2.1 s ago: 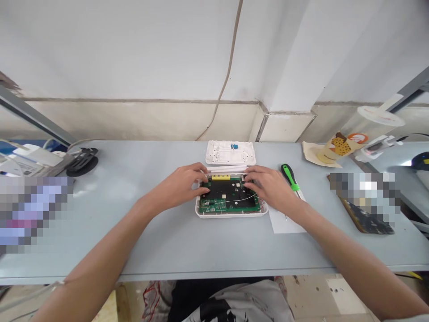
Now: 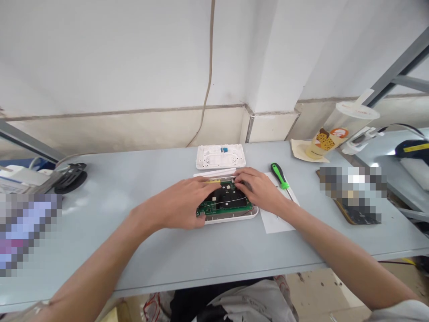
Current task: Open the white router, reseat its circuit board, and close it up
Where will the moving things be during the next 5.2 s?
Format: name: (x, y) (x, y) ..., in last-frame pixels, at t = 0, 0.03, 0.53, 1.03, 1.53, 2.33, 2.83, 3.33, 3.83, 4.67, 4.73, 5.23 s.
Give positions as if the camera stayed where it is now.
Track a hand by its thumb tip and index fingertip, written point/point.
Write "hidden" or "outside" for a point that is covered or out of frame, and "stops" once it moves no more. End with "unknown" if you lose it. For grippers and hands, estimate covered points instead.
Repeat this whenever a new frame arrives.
left hand: (201, 213)/(221, 198) (201, 214)/(220, 200) (200, 215)/(219, 205) (205, 211)/(221, 204) (196, 209)/(197, 200) (200, 217)/(208, 189) (202, 217)/(210, 193) (203, 210)/(211, 186) (202, 211)/(210, 188) (203, 212)/(212, 187) stops
right hand: (238, 183)/(235, 188) (238, 183)/(235, 188) (240, 182)/(236, 188) (238, 182)/(235, 188) (238, 183)/(236, 187) (239, 212)/(224, 182) (241, 210)/(226, 188) (238, 205)/(231, 181) (235, 198)/(231, 180) (240, 187)/(234, 180) (241, 186)/(235, 180) (244, 183)/(238, 183)

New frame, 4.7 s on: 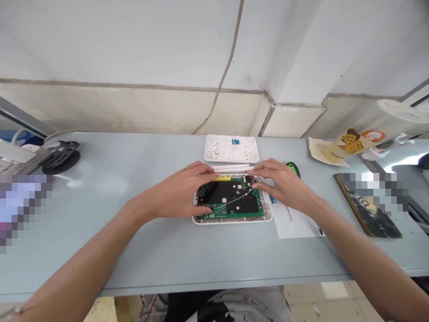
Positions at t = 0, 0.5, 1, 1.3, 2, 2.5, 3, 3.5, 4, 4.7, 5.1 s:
left hand: (210, 209)/(222, 182) (208, 207)/(222, 181) (207, 206)/(219, 189) (207, 206)/(216, 194) (206, 207)/(208, 201) (207, 201)/(206, 211) (209, 206)/(212, 214) (207, 204)/(210, 213) (206, 203)/(209, 210) (204, 214)/(218, 181) (208, 217)/(225, 178)
right hand: (253, 184)/(246, 177) (256, 181)/(249, 180) (251, 205)/(242, 187) (247, 215)/(241, 200) (252, 186)/(248, 189) (252, 182)/(250, 186) (251, 181)/(249, 186) (251, 181)/(248, 186) (250, 180)/(248, 187) (248, 183)/(244, 177) (251, 183)/(245, 177)

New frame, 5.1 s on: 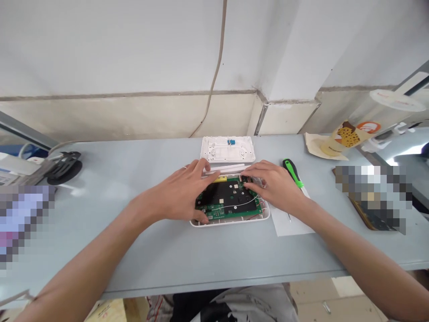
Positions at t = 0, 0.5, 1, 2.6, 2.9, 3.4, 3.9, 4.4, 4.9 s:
blue fiber connector with white cable: (279, 209) (279, 209) (279, 209) (279, 209) (279, 209) (279, 209) (279, 209) (280, 203) (281, 174)
left hand: (206, 218)/(221, 178) (208, 214)/(223, 185) (215, 216)/(226, 182) (215, 216)/(225, 191) (214, 216)/(224, 190) (213, 218)/(225, 192) (212, 215)/(223, 191) (218, 214)/(228, 188) (220, 212)/(228, 183)

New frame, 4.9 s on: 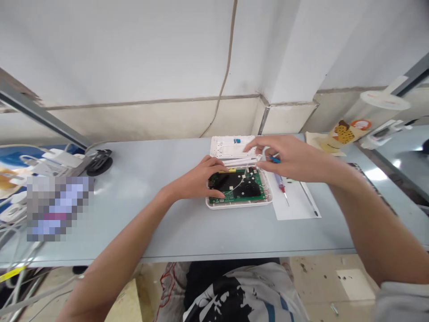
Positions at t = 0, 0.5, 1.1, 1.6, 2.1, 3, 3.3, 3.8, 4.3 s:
blue fiber connector with white cable: (275, 159) (251, 149) (232, 167) (240, 159) (225, 162) (222, 159) (223, 164) (219, 161) (218, 162)
left hand: (227, 197)/(234, 173) (226, 161)/(225, 153) (236, 173)/(239, 169) (222, 168)/(225, 161) (224, 168)/(228, 159) (220, 164)/(220, 165) (225, 168)/(226, 166) (219, 163)/(221, 163) (220, 165)/(220, 164)
right hand: (258, 164)/(245, 157) (241, 157)/(233, 146) (238, 177)/(218, 158) (244, 160)/(242, 162) (229, 163)/(224, 163) (227, 159)/(226, 165) (227, 162)/(227, 169) (236, 134)/(236, 137) (224, 143)/(224, 136)

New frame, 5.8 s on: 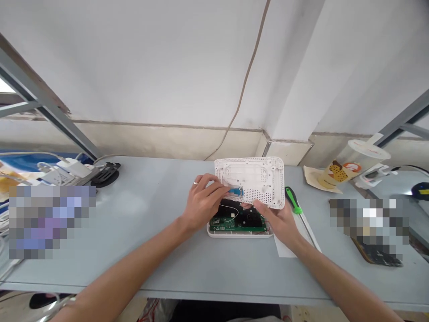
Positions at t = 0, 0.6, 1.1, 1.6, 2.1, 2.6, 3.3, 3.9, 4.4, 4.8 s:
white vented router cover: (249, 182) (251, 185) (251, 183) (256, 181) (256, 180) (269, 173) (263, 177) (268, 183) (261, 198) (249, 203)
blue fiber connector with white cable: (235, 191) (235, 193) (233, 192) (237, 193) (236, 193) (243, 186) (242, 185) (245, 187) hidden hidden
left hand: (226, 188)/(232, 190) (217, 191)/(231, 193) (218, 191)/(230, 193) (225, 190)/(235, 192) (227, 191)/(237, 193) (232, 189)/(227, 181) (227, 184)/(218, 171) (230, 186)/(226, 179) (221, 188)/(228, 184) (216, 190)/(226, 183)
right hand: (254, 201)/(248, 199) (257, 201)/(259, 176) (254, 203)/(254, 178) (259, 196)/(261, 172) (258, 195)/(257, 173) (270, 188)/(265, 165) (264, 192)/(263, 181) (307, 192)/(269, 182) (276, 215)/(258, 181) (262, 234)/(251, 182)

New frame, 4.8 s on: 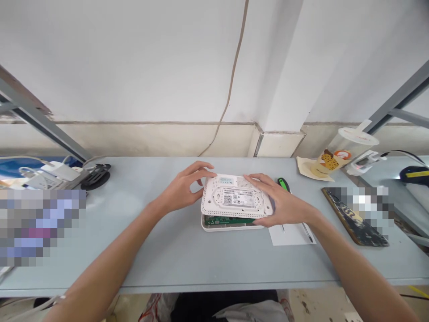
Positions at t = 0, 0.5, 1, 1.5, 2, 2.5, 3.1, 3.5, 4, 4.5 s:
white router housing with antennas: (233, 227) (233, 227) (233, 227) (233, 227) (233, 227) (233, 227) (233, 227) (234, 213) (237, 195) (234, 191)
white vented router cover: (237, 197) (240, 196) (229, 184) (222, 228) (229, 214) (235, 209) (236, 205) (234, 208) (237, 182) (233, 180)
left hand: (207, 186)/(217, 178) (210, 180)/(218, 171) (220, 180)/(218, 168) (225, 195)/(235, 188) (213, 180)/(218, 176) (215, 232)/(229, 186) (214, 226)/(229, 182) (211, 229)/(229, 189) (220, 205)/(226, 182) (218, 197)/(220, 178)
right hand: (254, 226)/(243, 175) (258, 220)/(245, 177) (236, 206)/(242, 186) (256, 223)/(237, 186) (257, 237)/(240, 178) (259, 232)/(243, 187) (258, 228)/(243, 189) (252, 240)/(239, 194) (256, 198)/(248, 175) (248, 198)/(245, 179)

